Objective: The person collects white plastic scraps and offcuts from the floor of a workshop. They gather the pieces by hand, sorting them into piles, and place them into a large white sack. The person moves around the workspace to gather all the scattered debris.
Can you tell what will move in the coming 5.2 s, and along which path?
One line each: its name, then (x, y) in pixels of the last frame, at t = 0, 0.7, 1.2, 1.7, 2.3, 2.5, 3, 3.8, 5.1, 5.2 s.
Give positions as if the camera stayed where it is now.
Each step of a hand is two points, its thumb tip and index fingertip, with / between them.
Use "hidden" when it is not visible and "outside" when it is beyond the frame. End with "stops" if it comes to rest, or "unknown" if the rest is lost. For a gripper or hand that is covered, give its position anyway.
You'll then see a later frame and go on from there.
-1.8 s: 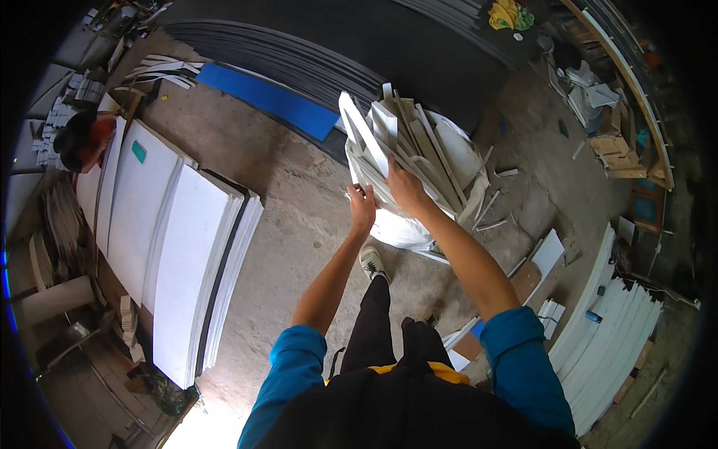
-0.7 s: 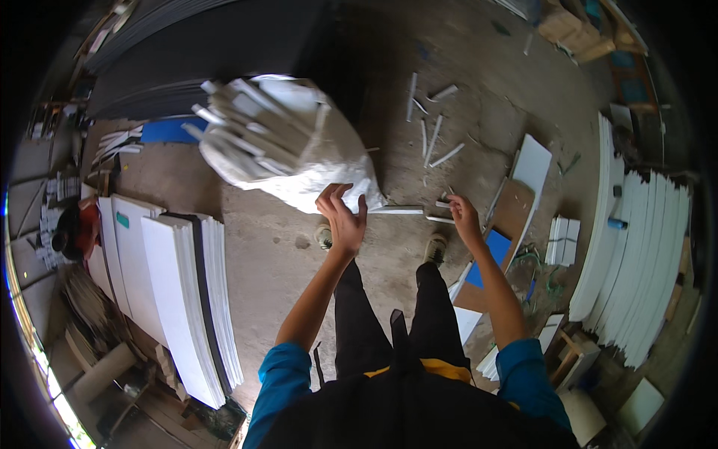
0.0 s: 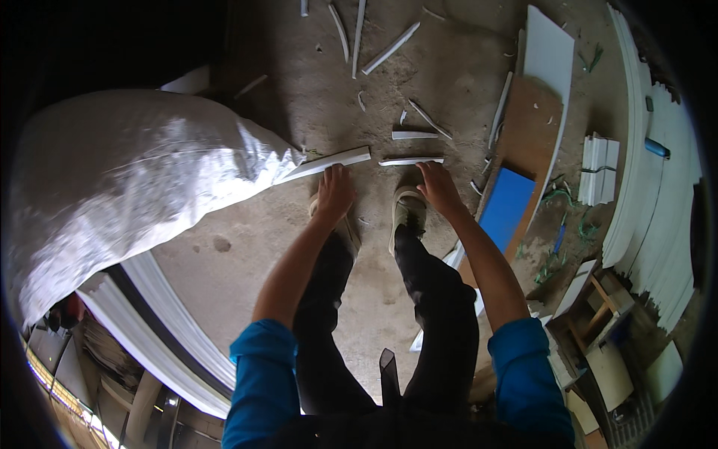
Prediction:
long flat white strip: (328, 163) (346, 128) (354, 106) (345, 87) (345, 72) (359, 93) (400, 113) (409, 119) (397, 69) (397, 69)
short narrow white strip: (411, 162) (418, 116) (423, 131) (431, 125) (432, 123) (431, 102) (420, 104) (486, 125) (396, 43) (411, 34)
bunch of three white strips: (361, 39) (361, 39) (361, 39) (361, 39) (363, 26) (379, 36) (435, 80) (487, 104) hidden hidden
wide white offcut strip: (499, 112) (499, 112) (499, 112) (499, 112) (499, 112) (499, 112) (499, 112) hidden (384, 46) (402, 40)
left hand: (354, 188)/(347, 167) (353, 136)/(342, 118) (365, 107)/(354, 93) (368, 69)/(340, 52) (362, 61)/(347, 55) (379, 75)/(366, 68) (411, 115)/(400, 104) (435, 91)/(422, 95) (365, 29)/(361, 28) (385, 50)/(373, 47)
right hand: (420, 185)/(420, 162) (412, 131)/(417, 108) (412, 134)/(409, 115) (424, 124)/(425, 107) (425, 120)/(433, 105) (427, 104)/(437, 94) (423, 83)/(419, 82) (483, 121)/(494, 115) (377, 40)/(393, 17) (395, 33)/(415, 14)

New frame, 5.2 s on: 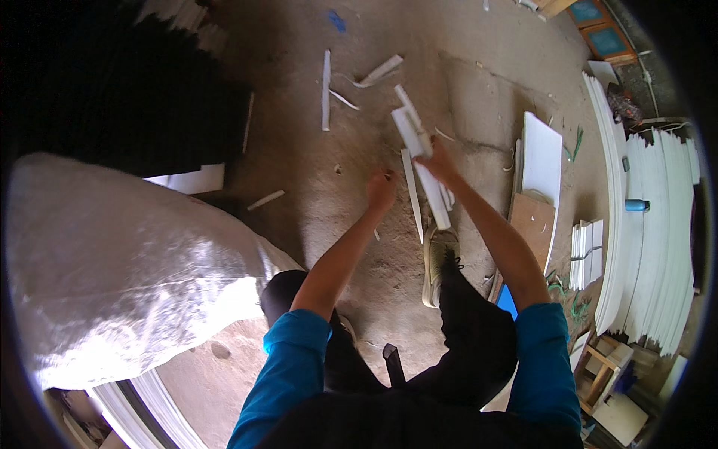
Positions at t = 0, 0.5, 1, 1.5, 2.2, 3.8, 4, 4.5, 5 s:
large white woven sack: (140, 269) (140, 269) (140, 269) (140, 269) (140, 269) (140, 269) (140, 269) (140, 269) (143, 231)
long flat white strip: (412, 195) (374, 184) (276, 133) (326, 110) (325, 117) hidden hidden hidden hidden
short narrow white strip: (426, 159) (447, 155) (390, 71) (376, 91) (370, 91) hidden hidden hidden hidden
bent white offcut: (380, 71) (380, 71) (380, 71) (380, 71) (399, 82) hidden hidden hidden hidden
wide white offcut strip: (421, 168) (441, 164) (400, 88) (383, 92) (380, 94) hidden hidden hidden hidden
left hand: (402, 176)/(390, 171) (381, 179)/(370, 177) (295, 133)/(281, 136) (340, 107)/(316, 111) (333, 107)/(319, 111) (24, 275)/(35, 286) (22, 270)/(24, 274) unknown
right hand: (414, 159)/(431, 137) (438, 154)/(451, 139) (389, 92)/(402, 66) (372, 95)/(367, 80) (367, 97)/(365, 82) unknown

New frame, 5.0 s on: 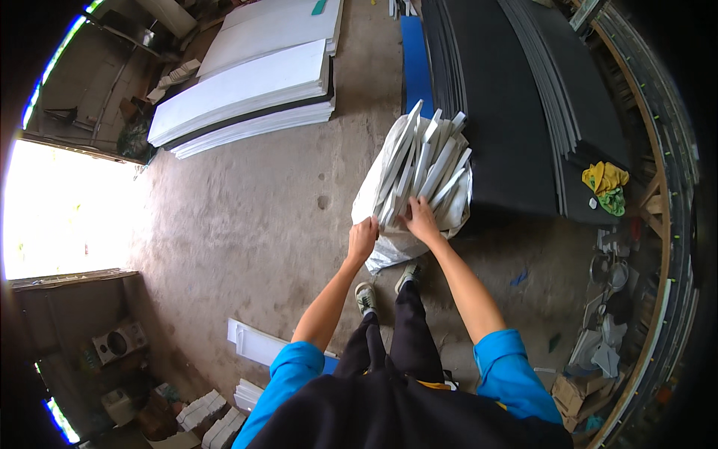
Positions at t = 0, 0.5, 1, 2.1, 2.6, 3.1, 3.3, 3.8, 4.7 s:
large white woven sack: (412, 191) (413, 192) (410, 195) (259, 214) (180, 231) (153, 219) (143, 204) (118, 190) (114, 151)
left hand: (374, 217)/(373, 231) (373, 201)/(360, 203) (371, 177)/(363, 180) (190, 261)/(191, 266) (138, 277)/(141, 281) (114, 257)/(116, 261) (104, 239)/(106, 241) (80, 215)/(80, 217) (80, 166)/(80, 168)
right hand: (397, 217)/(409, 202) (450, 214)/(457, 215) (454, 221)/(454, 234) (235, 183)/(251, 192) (152, 198)/(161, 203) (119, 186)/(123, 189) (112, 174)/(116, 177) (96, 161)/(98, 164) (93, 130)/(96, 134)

